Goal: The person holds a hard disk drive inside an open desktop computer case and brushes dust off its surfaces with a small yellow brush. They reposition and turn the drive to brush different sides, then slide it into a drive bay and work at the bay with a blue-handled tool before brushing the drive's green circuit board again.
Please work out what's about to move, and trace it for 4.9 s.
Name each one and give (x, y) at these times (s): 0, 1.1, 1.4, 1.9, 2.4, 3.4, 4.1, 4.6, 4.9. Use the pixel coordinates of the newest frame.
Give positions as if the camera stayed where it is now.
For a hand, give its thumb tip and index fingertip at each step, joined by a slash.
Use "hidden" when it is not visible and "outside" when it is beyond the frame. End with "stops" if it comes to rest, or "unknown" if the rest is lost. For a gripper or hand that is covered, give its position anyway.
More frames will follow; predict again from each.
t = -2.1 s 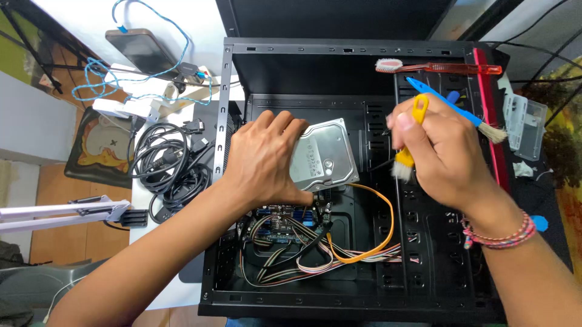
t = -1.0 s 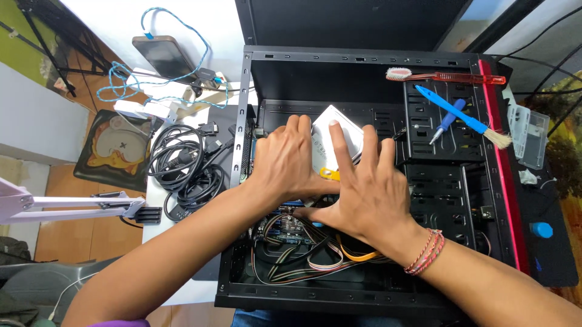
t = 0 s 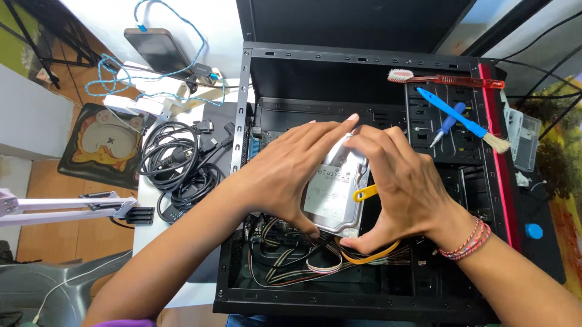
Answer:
silver hard disk drive: (336, 184) (329, 185) (330, 185) (328, 186) (328, 186) (329, 180) (327, 181) (327, 177) (327, 176)
small yellow brush: (368, 192) (398, 165) (399, 159) (404, 151) (407, 140) (404, 146) (400, 173) (400, 176) (390, 183)
left hand: (313, 233)/(351, 115) (301, 229)/(349, 124) (301, 226)/(352, 124) (300, 226)/(351, 125) (296, 231)/(348, 129) (309, 225)/(345, 122) (314, 230)/(341, 124) (315, 222)/(339, 118) (317, 225)/(338, 118)
right hand: (339, 236)/(352, 143) (393, 152)/(384, 171) (386, 157)/(381, 156) (388, 155)/(383, 150) (394, 143)/(386, 132) (392, 147)/(385, 143) (390, 177)/(379, 181) (390, 180)/(376, 182) (381, 187)/(371, 192)

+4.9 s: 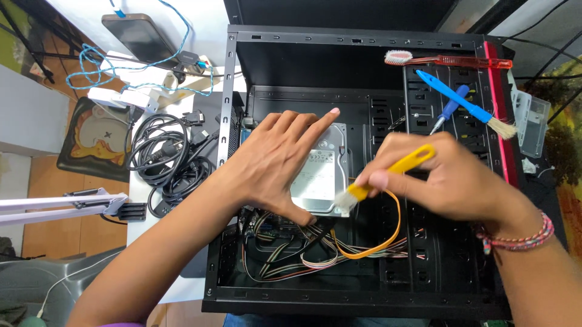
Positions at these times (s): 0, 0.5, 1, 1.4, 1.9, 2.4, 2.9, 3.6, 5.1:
silver hard disk drive: (318, 169) (317, 169) (316, 169) (316, 171) (317, 173) (315, 177) (317, 181) (326, 180) (364, 175)
small yellow brush: (386, 175) (389, 167) (373, 183) (386, 177) (385, 148) (392, 130) (399, 129) (389, 127) (420, 122)
left hand: (310, 221)/(328, 106) (308, 219)/(329, 106) (306, 219)/(330, 106) (306, 219)/(330, 107) (305, 228)/(338, 110) (297, 230)/(341, 117) (296, 230)/(348, 122) (308, 229)/(359, 122) (315, 231)/(347, 99)
right hand: (376, 180)/(365, 185) (374, 171)/(368, 171) (364, 189)/(354, 188) (374, 182)/(369, 186) (373, 152)/(369, 148) (380, 132)/(376, 128) (387, 129)/(381, 134) (361, 142)/(368, 109) (392, 121)/(374, 120)

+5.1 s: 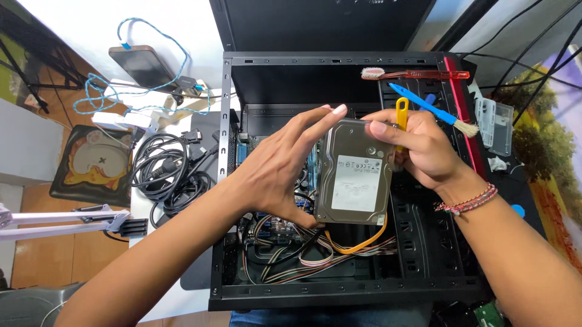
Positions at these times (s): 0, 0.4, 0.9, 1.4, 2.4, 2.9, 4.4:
silver hard disk drive: (356, 173) (357, 175) (352, 160) (348, 174) (400, 159) (404, 205) (408, 216)
small yellow brush: (401, 125) (399, 125) (403, 121) (391, 128) (485, 147) (468, 198) (482, 199)
left hand: (316, 225)/(337, 107) (315, 239)/(345, 115) (304, 125)/(330, 135) (286, 119)/(342, 138) (379, 217)/(361, 134) (372, 241)/(381, 170) (374, 220)/(394, 173)
right hand: (377, 125)/(362, 125) (375, 126)/(358, 125) (377, 117)/(361, 115) (362, 132)/(355, 132) (445, 135)/(443, 149) (435, 194)/(457, 224) (482, 187)/(466, 189)

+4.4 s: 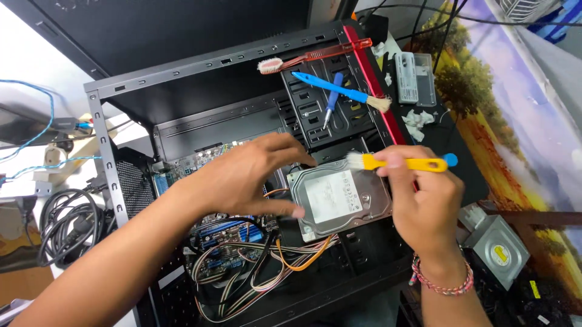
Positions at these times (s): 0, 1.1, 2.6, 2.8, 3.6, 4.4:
small yellow brush: (397, 163) (412, 175) (338, 182) (358, 169) (342, 177) (384, 157)
left hand: (300, 222)/(309, 161) (312, 159)/(306, 155) (271, 181)/(277, 171) (273, 187)/(275, 173) (267, 194)/(273, 176) (284, 185)/(288, 167)
right hand: (392, 152)/(382, 156) (410, 165)/(403, 171) (337, 182)/(326, 176) (359, 169)/(345, 159) (340, 180)/(329, 166) (383, 151)/(372, 153)

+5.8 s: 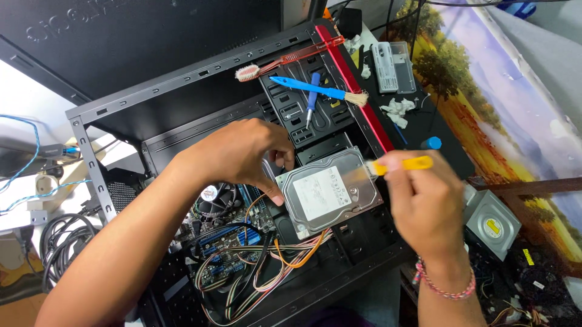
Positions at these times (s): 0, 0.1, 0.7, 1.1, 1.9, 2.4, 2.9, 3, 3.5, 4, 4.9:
small yellow brush: (389, 167) (365, 179) (311, 185) (311, 199) (334, 185) (325, 187) (363, 175) (363, 168) (394, 165) (362, 195) (314, 229)
left hand: (278, 206)/(283, 170) (278, 204)/(285, 170) (272, 202)/(288, 170) (271, 202)/(290, 170) (277, 202)/(291, 159) (271, 198)/(289, 160) (275, 206)/(291, 161) (276, 206)/(290, 161) (277, 204)/(289, 158) (276, 203)/(288, 160) (271, 202)/(287, 172)
right hand: (391, 158)/(386, 163) (359, 176)/(357, 172) (302, 191)/(299, 183) (307, 201)/(300, 203) (331, 185)/(327, 186) (320, 191)/(318, 190) (355, 173)/(349, 177) (359, 168)/(357, 172) (393, 158)/(389, 158) (350, 193)/(350, 188) (308, 229)/(301, 229)

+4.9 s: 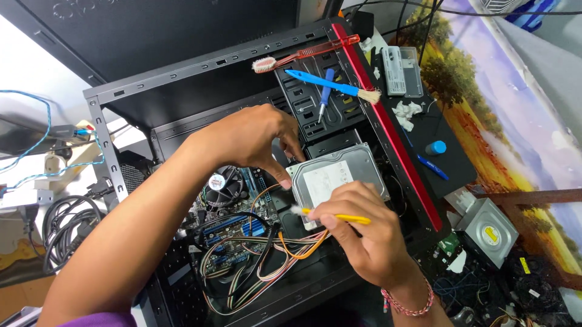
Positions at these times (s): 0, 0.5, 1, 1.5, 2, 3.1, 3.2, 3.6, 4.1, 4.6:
small yellow brush: (330, 215) (347, 201) (409, 181) (429, 180) (330, 227) (356, 77) (354, 72) (353, 74) (352, 84) (345, 77)
blue-handled screwdriver: (325, 95) (325, 95) (325, 95) (325, 95) (325, 95) (325, 95) (325, 95) (325, 95) (314, 107) (304, 105)
left hand: (285, 191)/(302, 163) (287, 192)/(302, 158) (289, 190)/(303, 158) (290, 189)/(304, 157) (291, 188)/(304, 156) (308, 169)/(302, 152) (316, 159)/(318, 131) (321, 147)/(315, 124) (299, 130)/(309, 118) (291, 108)/(294, 98)
right hand: (324, 215)/(317, 216) (342, 195)/(334, 195) (406, 173)/(396, 175) (428, 169)/(416, 176) (338, 213)/(333, 209) (351, 86)/(348, 70) (350, 80)/(346, 64) (364, 75)/(362, 61) (354, 80)/(356, 72) (346, 99)/(347, 84)

